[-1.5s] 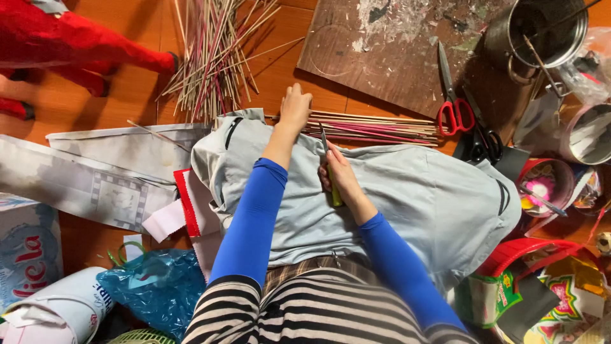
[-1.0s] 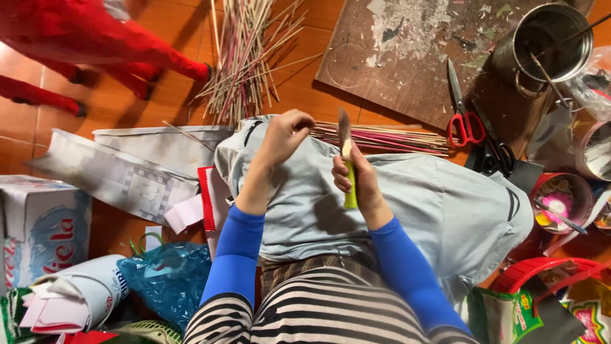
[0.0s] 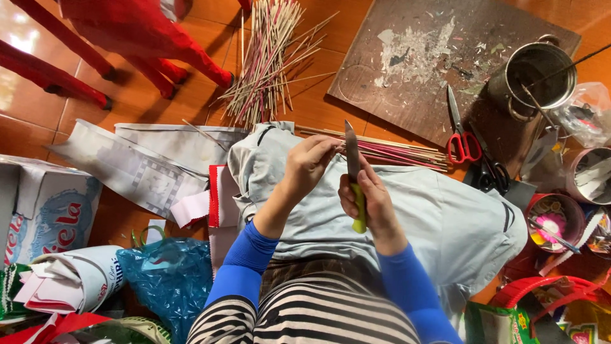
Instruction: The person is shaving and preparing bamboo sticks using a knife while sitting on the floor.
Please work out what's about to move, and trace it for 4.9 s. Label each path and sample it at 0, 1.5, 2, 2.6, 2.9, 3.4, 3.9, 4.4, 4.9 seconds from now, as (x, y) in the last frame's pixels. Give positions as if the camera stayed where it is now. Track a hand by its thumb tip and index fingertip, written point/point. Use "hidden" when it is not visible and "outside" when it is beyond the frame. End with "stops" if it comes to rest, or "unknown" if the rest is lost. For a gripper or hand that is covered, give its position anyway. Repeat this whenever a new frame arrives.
knife with yellow-green handle: (354, 176) (356, 175) (352, 172) (353, 169) (360, 168) (366, 165) (379, 157) (374, 170) (390, 225)
thin bamboo stick: (334, 146) (338, 146) (335, 147) (339, 145) (345, 145) (353, 143) (355, 139) (339, 144) (323, 125)
left hand: (337, 149)/(339, 141) (346, 153)/(352, 141) (342, 151)/(344, 139) (343, 150)/(348, 140) (347, 149)/(353, 138) (357, 144)/(360, 137) (358, 145)/(366, 128) (338, 132)/(348, 150) (325, 98)/(332, 91)
right hand: (364, 171)/(350, 148) (361, 174)/(352, 148) (353, 173)/(350, 144) (358, 168)/(347, 144) (363, 167)/(356, 144) (369, 161)/(363, 147) (386, 151)/(376, 140) (382, 176)/(369, 157) (393, 224)/(385, 199)

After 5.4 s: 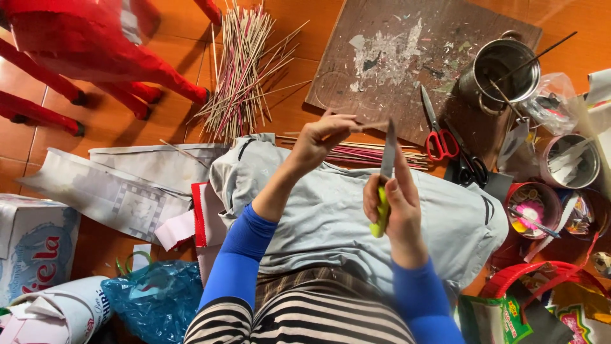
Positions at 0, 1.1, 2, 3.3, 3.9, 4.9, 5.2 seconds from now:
knife with yellow-green handle: (385, 178) (374, 201) (361, 214) (359, 214) (355, 209) (347, 211) (344, 213)
thin bamboo stick: (344, 126) (281, 183) (280, 187) (269, 185) (265, 176) (264, 187) (261, 193)
left hand: (349, 134)/(356, 130) (344, 183)/(347, 176) (336, 198)/(340, 192) (336, 199)/(339, 193) (333, 195)/(333, 187) (326, 199)/(325, 196) (324, 202)/(324, 198)
right hand: (395, 182)/(393, 139) (389, 197)/(362, 170) (375, 213)/(345, 192) (374, 208)/(346, 194) (368, 201)/(343, 189) (359, 203)/(339, 196) (355, 206)/(334, 195)

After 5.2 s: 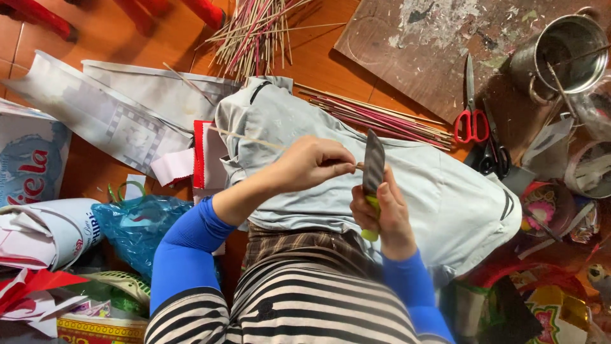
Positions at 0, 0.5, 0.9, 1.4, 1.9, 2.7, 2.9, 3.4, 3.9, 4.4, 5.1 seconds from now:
knife with yellow-green handle: (371, 185) (364, 199) (363, 197) (363, 191) (365, 202) (388, 188) (394, 183) (389, 171) (449, 174) (428, 170) (418, 170)
thin bamboo stick: (284, 147) (269, 156) (272, 158) (277, 161) (282, 143) (275, 149) (273, 157) (273, 145) (318, 73) (345, 53) (392, 112)
left hand: (353, 170)/(354, 166) (343, 187)/(336, 187) (341, 186)/(334, 190) (343, 182)/(337, 187) (343, 197)/(344, 189) (350, 176)/(352, 172) (354, 172)/(363, 163) (365, 171)/(361, 169) (324, 67)/(331, 47) (350, 50)/(359, 30) (397, 111)/(420, 94)
right hand: (386, 182)/(363, 164) (380, 195)/(352, 179) (378, 191)/(350, 178) (378, 188)/(350, 174) (378, 206)/(352, 192) (407, 194)/(385, 161) (374, 184)/(370, 167) (372, 166)/(371, 170) (437, 166)/(432, 169) (431, 157)/(436, 149) (416, 160)/(419, 149)

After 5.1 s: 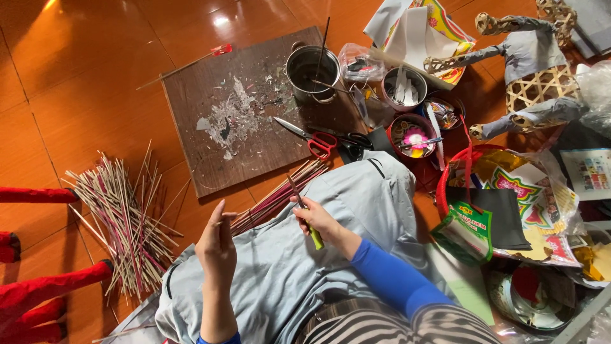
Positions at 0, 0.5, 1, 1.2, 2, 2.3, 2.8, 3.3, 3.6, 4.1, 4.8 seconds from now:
knife with yellow-green handle: (305, 212) (303, 214) (297, 216) (296, 217) (295, 218) (295, 218) (295, 218) (372, 162) (311, 196) (230, 239) (229, 236)
thin bamboo stick: (221, 225) (212, 223) (220, 223) (219, 222) (215, 224) (215, 224) (217, 223) (212, 224) (214, 227) (216, 235) (208, 237)
left hand: (225, 219)/(220, 202) (216, 212)/(213, 199) (221, 219)/(213, 204) (220, 218)/(212, 204) (210, 222)/(201, 206) (211, 222)/(203, 207) (213, 220)/(204, 206) (209, 222)/(194, 206) (211, 223)/(196, 205) (220, 225)/(213, 205) (215, 229)/(207, 216)
right hand: (294, 210)/(291, 202) (292, 211)/(289, 203) (287, 214)/(283, 206) (286, 213)/(280, 206) (284, 214)/(279, 207) (284, 215)/(279, 207) (285, 214)/(280, 207) (360, 162)/(371, 132) (304, 185)/(297, 156) (235, 251)/(215, 220) (232, 246)/(213, 223)

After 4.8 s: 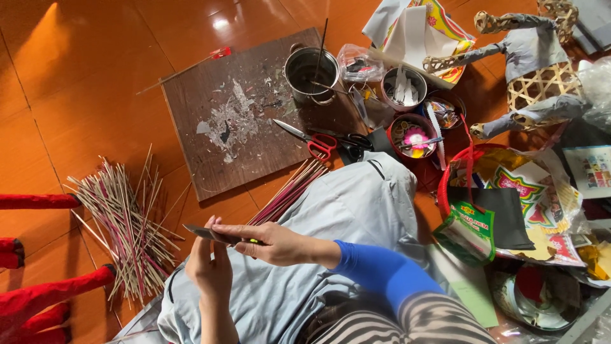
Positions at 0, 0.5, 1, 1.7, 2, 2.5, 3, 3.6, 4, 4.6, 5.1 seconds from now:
knife with yellow-green handle: (232, 239) (243, 250) (246, 253) (248, 253) (249, 254) (249, 254) (249, 255) (260, 257) (269, 252) (274, 253) (273, 259)
thin bamboo stick: (212, 241) (210, 242) (210, 243) (210, 244) (211, 244) (211, 245) (211, 248) (217, 242) (195, 259) (177, 293) (169, 302)
left hand: (219, 232)/(211, 219) (217, 239)/(221, 233) (221, 241)/(225, 237) (223, 243)/(227, 238) (225, 243)/(228, 237) (224, 244)/(228, 240) (226, 244)/(231, 239) (234, 240)/(238, 239) (238, 238)/(236, 236) (243, 255)/(241, 246) (244, 259)/(242, 252)
right hand: (236, 249)/(216, 226) (242, 253)/(219, 235) (245, 253)/(220, 240) (245, 255)/(219, 240) (246, 255)/(221, 239) (247, 254)/(223, 243) (245, 258)/(221, 240) (257, 253)/(234, 236) (266, 250)/(241, 237) (280, 248)/(254, 243) (281, 252)/(264, 261)

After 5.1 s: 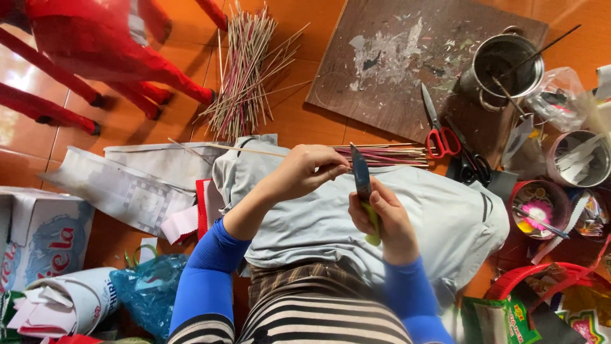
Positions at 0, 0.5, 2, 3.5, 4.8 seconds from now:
knife with yellow-green handle: (365, 193) (354, 204) (339, 247) (331, 254) (353, 239)
thin bamboo stick: (269, 154) (296, 165) (267, 206) (268, 225) (277, 228)
left hand: (345, 173)/(347, 166) (328, 181)/(329, 176) (313, 237)/(315, 233) (317, 250)/(321, 249) (328, 232)/(333, 232)
right hand: (378, 194)/(353, 188) (365, 198)/(341, 189) (348, 254)/(329, 242) (344, 257)/(330, 253) (361, 239)/(334, 229)

